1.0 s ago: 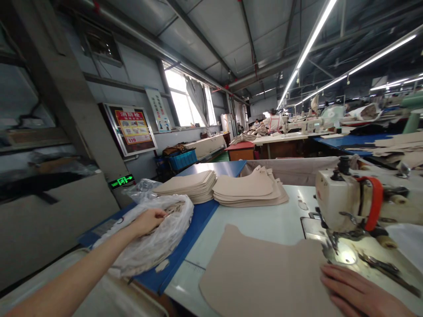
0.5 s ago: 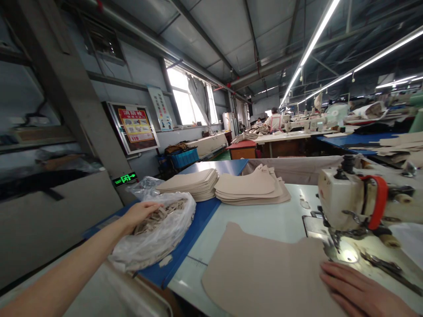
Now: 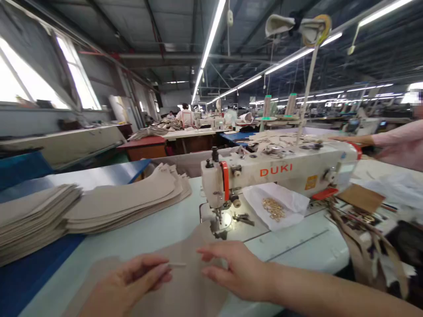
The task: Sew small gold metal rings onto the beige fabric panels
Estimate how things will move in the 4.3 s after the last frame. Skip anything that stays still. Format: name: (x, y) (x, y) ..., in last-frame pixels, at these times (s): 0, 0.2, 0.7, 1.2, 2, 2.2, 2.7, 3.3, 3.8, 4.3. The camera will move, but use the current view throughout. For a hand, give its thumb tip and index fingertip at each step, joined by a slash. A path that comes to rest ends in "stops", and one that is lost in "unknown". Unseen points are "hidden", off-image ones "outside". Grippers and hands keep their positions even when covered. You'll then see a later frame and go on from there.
small beige fabric strip: (174, 264) (219, 248) (217, 237) (215, 239) (218, 240) (216, 239) (217, 242) (210, 238) stops
small gold ring: hidden hidden hidden hidden (229, 235) (219, 236) (217, 242) (212, 236) (211, 245) (213, 241)
left hand: (166, 263)/(162, 264) (222, 249)/(217, 254) (218, 239)/(214, 244) (216, 241)/(215, 245) (213, 242)/(218, 244) (213, 243)/(217, 243) (216, 242)/(215, 245) (213, 238)/(214, 237) (213, 246)/(210, 252) (212, 245)/(205, 249)
right hand: (204, 272)/(195, 254) (221, 253)/(216, 256) (267, 202)/(268, 207) (261, 209)/(261, 202) (237, 237)/(229, 239) (225, 240)/(219, 241) (218, 243)/(218, 239) (212, 236)/(213, 234) (205, 260)/(212, 244) (218, 244)/(217, 249)

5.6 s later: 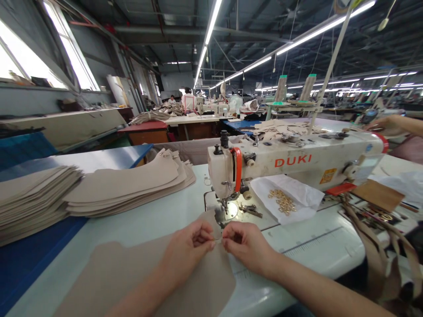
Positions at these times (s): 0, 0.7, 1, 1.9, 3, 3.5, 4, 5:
beige fabric panel: (145, 277) (145, 277) (145, 277) (145, 277) (147, 279) (150, 280) (148, 287) (169, 247)
small beige fabric strip: (217, 240) (215, 231) (219, 230) (220, 232) (219, 233) (220, 232) (218, 232) (226, 212)
small gold ring: (221, 238) (220, 231) (221, 230) (226, 239) (221, 234) (222, 233) (219, 232) (227, 213)
left hand: (213, 245)/(212, 238) (208, 246)/(212, 225) (214, 236)/(218, 236) (215, 231)/(218, 237) (217, 229)/(219, 236) (217, 228)/(220, 235) (217, 230)/(220, 236) (225, 212)/(230, 215)
right hand: (226, 244)/(226, 248) (224, 235)/(222, 236) (221, 233)/(222, 236) (235, 259)/(231, 257) (223, 257)/(226, 258) (224, 258)/(228, 258) (224, 250)/(221, 248) (231, 230)/(232, 229)

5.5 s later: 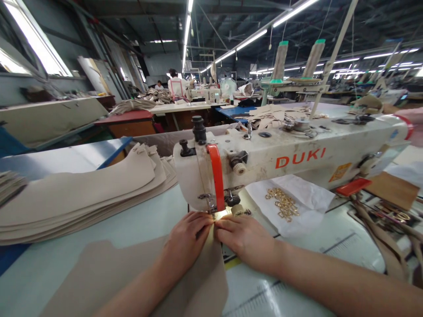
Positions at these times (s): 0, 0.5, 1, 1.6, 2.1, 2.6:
beige fabric panel: (139, 275) (140, 275) (133, 296) (132, 286) (134, 282) (133, 286)
left hand: (211, 223)/(217, 225) (211, 221)/(216, 223) (208, 235)/(214, 224) stops
right hand: (219, 243)/(221, 242) (220, 241)/(219, 239) (221, 259)/(222, 255) (221, 256)/(223, 254) (220, 254)/(222, 251) (220, 255)/(219, 252)

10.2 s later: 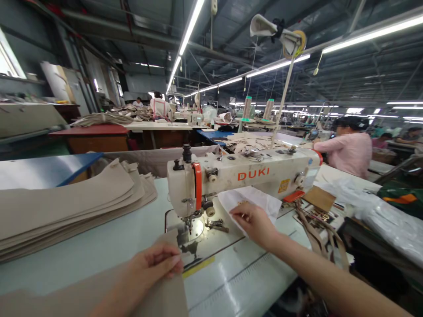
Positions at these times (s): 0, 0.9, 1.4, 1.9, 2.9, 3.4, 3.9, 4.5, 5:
small beige fabric strip: (182, 255) (185, 259) (186, 266) (180, 265) (179, 261) (176, 261) (172, 262) (174, 264) (177, 261)
small gold ring: hidden (229, 217) (192, 260) (184, 262) (181, 261) (177, 260) (178, 260) (175, 261) (179, 258)
left hand: (186, 258)/(183, 262) (184, 262)/(185, 265) (179, 271)/(185, 274) (169, 273)/(175, 281) (177, 267)/(179, 271) (177, 263)/(173, 264) (179, 261)/(177, 260) (173, 267)/(168, 270) (177, 261)/(167, 263)
right hand: (234, 220)/(227, 221) (228, 219)/(226, 221) (194, 265)/(191, 261) (179, 268)/(181, 263) (187, 267)/(173, 271) (174, 264)/(181, 259) (176, 260)/(183, 258) (179, 262)/(182, 272) (182, 259)/(185, 267)

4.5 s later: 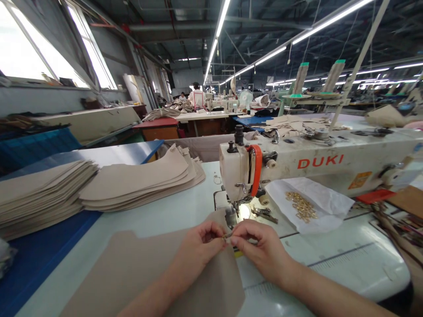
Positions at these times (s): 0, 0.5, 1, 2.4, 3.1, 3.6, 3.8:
left hand: (227, 242)/(222, 242) (230, 238)/(221, 237) (227, 240)/(218, 242) (224, 240)/(227, 244) (227, 238)/(230, 245) stops
right hand: (232, 239)/(235, 248) (233, 237)/(237, 244) (233, 238)/(230, 241) (230, 237)/(231, 243) (240, 238)/(233, 241) (238, 243)/(236, 245) (238, 243)/(235, 246)

